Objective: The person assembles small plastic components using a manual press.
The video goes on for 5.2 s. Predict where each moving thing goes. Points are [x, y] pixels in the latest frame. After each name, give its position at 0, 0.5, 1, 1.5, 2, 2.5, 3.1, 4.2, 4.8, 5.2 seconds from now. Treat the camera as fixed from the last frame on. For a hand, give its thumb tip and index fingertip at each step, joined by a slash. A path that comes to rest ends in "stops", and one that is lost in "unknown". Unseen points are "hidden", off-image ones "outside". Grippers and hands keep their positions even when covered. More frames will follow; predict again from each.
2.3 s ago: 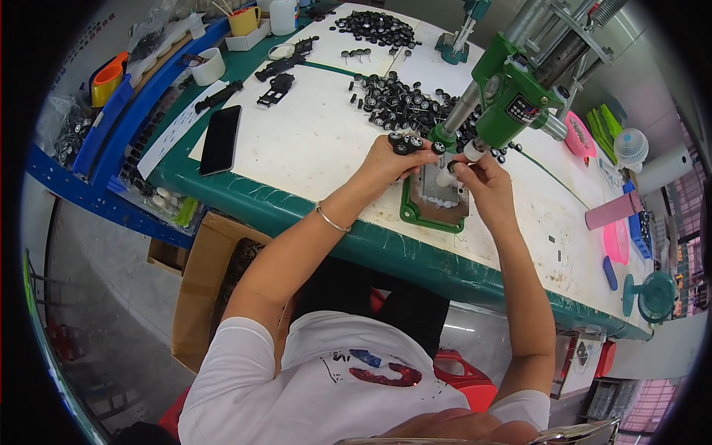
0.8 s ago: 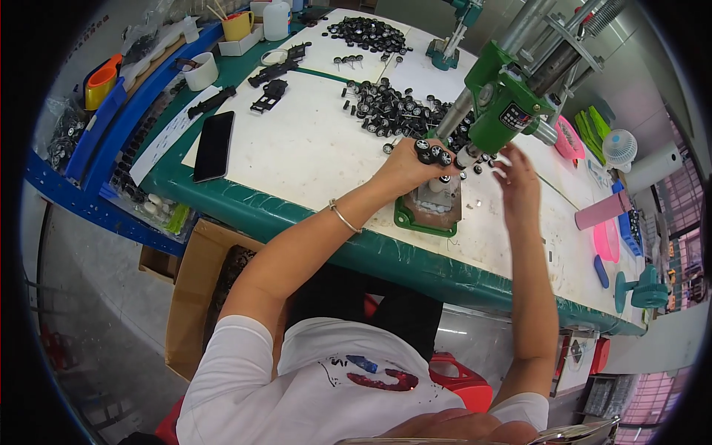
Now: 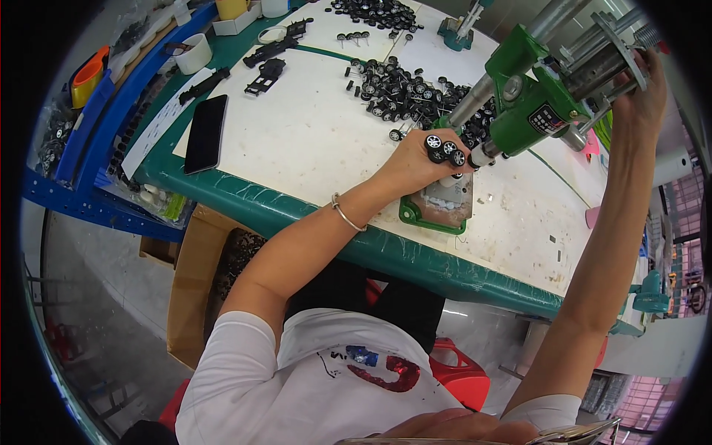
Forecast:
metal press lever with red knob: [606, 106] [608, 108] [622, 144] [658, 161] [665, 156] [609, 89] [601, 88] [601, 88] [601, 88] [619, 86]
bunch of black toy wheels on axles: [444, 151] [446, 153] [443, 151] [439, 148] [443, 148] [376, 160] hidden hidden hidden hidden
small black toy wheel: hidden hidden hidden hidden hidden hidden [479, 169] [467, 179] [464, 177] [462, 175]
bunch of black toy wheels on axles: hidden hidden hidden hidden hidden hidden hidden [407, 139] [473, 161] [481, 161]
left hand: [468, 174]/[465, 161] [468, 174]/[466, 161] [464, 172]/[466, 161] [465, 166]/[462, 160] [467, 167]/[462, 160] [392, 157]/[395, 163] [288, 289]/[291, 264] [408, 149]/[412, 137] [465, 172]/[463, 165] [477, 171]/[477, 167]
right hand: [650, 49]/[638, 45] [654, 55]/[643, 53] [686, 142]/[676, 162] [692, 139]/[672, 165] unknown

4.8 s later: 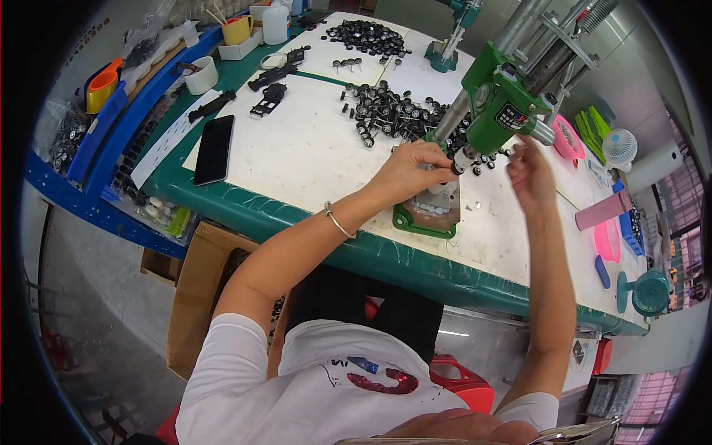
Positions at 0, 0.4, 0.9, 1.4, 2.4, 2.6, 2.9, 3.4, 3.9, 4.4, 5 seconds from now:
metal press lever with red knob: [565, 86] [582, 82] [576, 103] [587, 128] [563, 86] [563, 86] [563, 86] [563, 86] [563, 86] [571, 89] [586, 129]
bunch of black toy wheels on axles: [456, 168] [464, 168] [451, 168] [449, 169] [387, 140] [386, 141] [389, 141] [419, 154] [426, 160] stops
small black toy wheel: hidden hidden hidden hidden hidden [482, 172] [463, 168] [442, 177] stops
black toy wheel with axle: hidden hidden hidden hidden hidden hidden [413, 149] [450, 163] [456, 164] hidden hidden
left hand: [450, 179]/[448, 173] [461, 177]/[461, 174] [454, 177]/[454, 173] [452, 177]/[452, 167] [380, 145]/[388, 138] [385, 146]/[385, 139] [409, 155]/[408, 151] [441, 168]/[442, 163] [453, 171]/[452, 167] stops
right hand: [530, 138]/[518, 132] [589, 35]/[578, 30] [620, 46]/[612, 46] [660, 114]/[650, 136] [496, 152]/[493, 150] [475, 174]/[477, 166] [463, 175]/[462, 163] [444, 186]/[442, 170] [577, 83]/[559, 75] [598, 33]/[586, 26] [652, 122]/[646, 139]

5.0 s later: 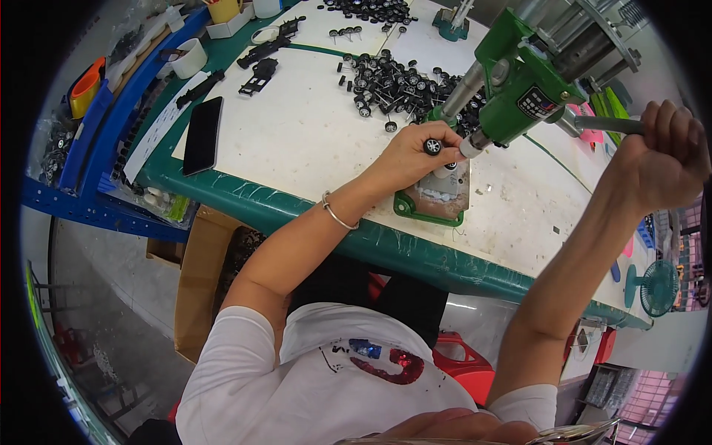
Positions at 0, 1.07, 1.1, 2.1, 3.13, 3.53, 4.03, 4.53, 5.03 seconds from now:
metal press lever with red knob: [623, 126] [594, 66] [594, 66] [594, 66] [593, 66] [603, 83] [612, 103] stops
bunch of black toy wheels on axles: [433, 146] [386, 125] [390, 126] [406, 126] [432, 138] [437, 141] [433, 142] [431, 142] [439, 144]
black toy wheel with axle: hidden hidden hidden [438, 125] [460, 145] hidden hidden hidden hidden
left hand: [463, 158]/[462, 153] [377, 127]/[389, 122] [378, 128]/[391, 123] [433, 139]/[431, 129] [461, 153]/[460, 145] [460, 157]/[460, 149] [459, 155]/[459, 149] [457, 155]/[457, 148] [464, 159]/[466, 140]

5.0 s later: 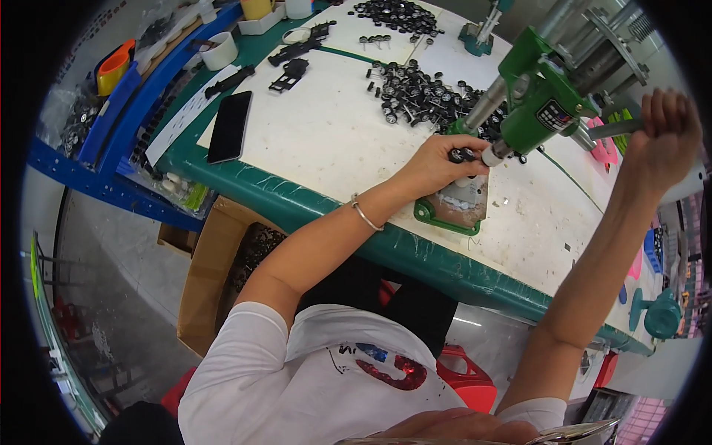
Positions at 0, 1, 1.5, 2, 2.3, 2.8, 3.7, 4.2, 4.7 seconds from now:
metal press lever with red knob: [623, 127] [607, 86] [607, 86] [607, 86] [607, 86] [607, 86] [623, 106] hidden hidden
bunch of black toy wheels on axles: [462, 155] [427, 129] [407, 140] [429, 135] [459, 145] [464, 152] [462, 153] [459, 153] [455, 151]
small black toy wheel: hidden [498, 153] [495, 163] [470, 170] stops
black toy wheel with axle: hidden hidden [435, 126] [458, 140] [488, 159] hidden hidden hidden hidden
left hand: [485, 171]/[487, 152] [436, 140]/[431, 130] [429, 126]/[428, 122] [452, 148]/[450, 141] [479, 164]/[479, 155] [486, 168]/[483, 159] [484, 170]/[483, 162] [481, 169]/[480, 162] [478, 165]/[478, 150]

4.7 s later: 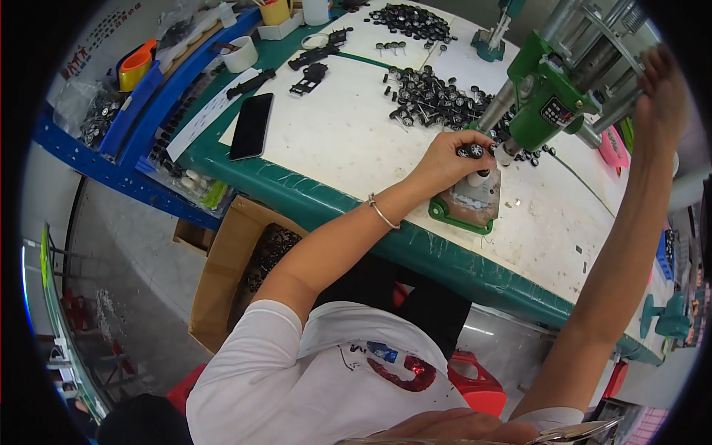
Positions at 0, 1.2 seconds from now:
bunch of black toy wheels on axles: [469, 151] [374, 117]
left hand: [491, 165]/[491, 151] [399, 123]/[396, 115]

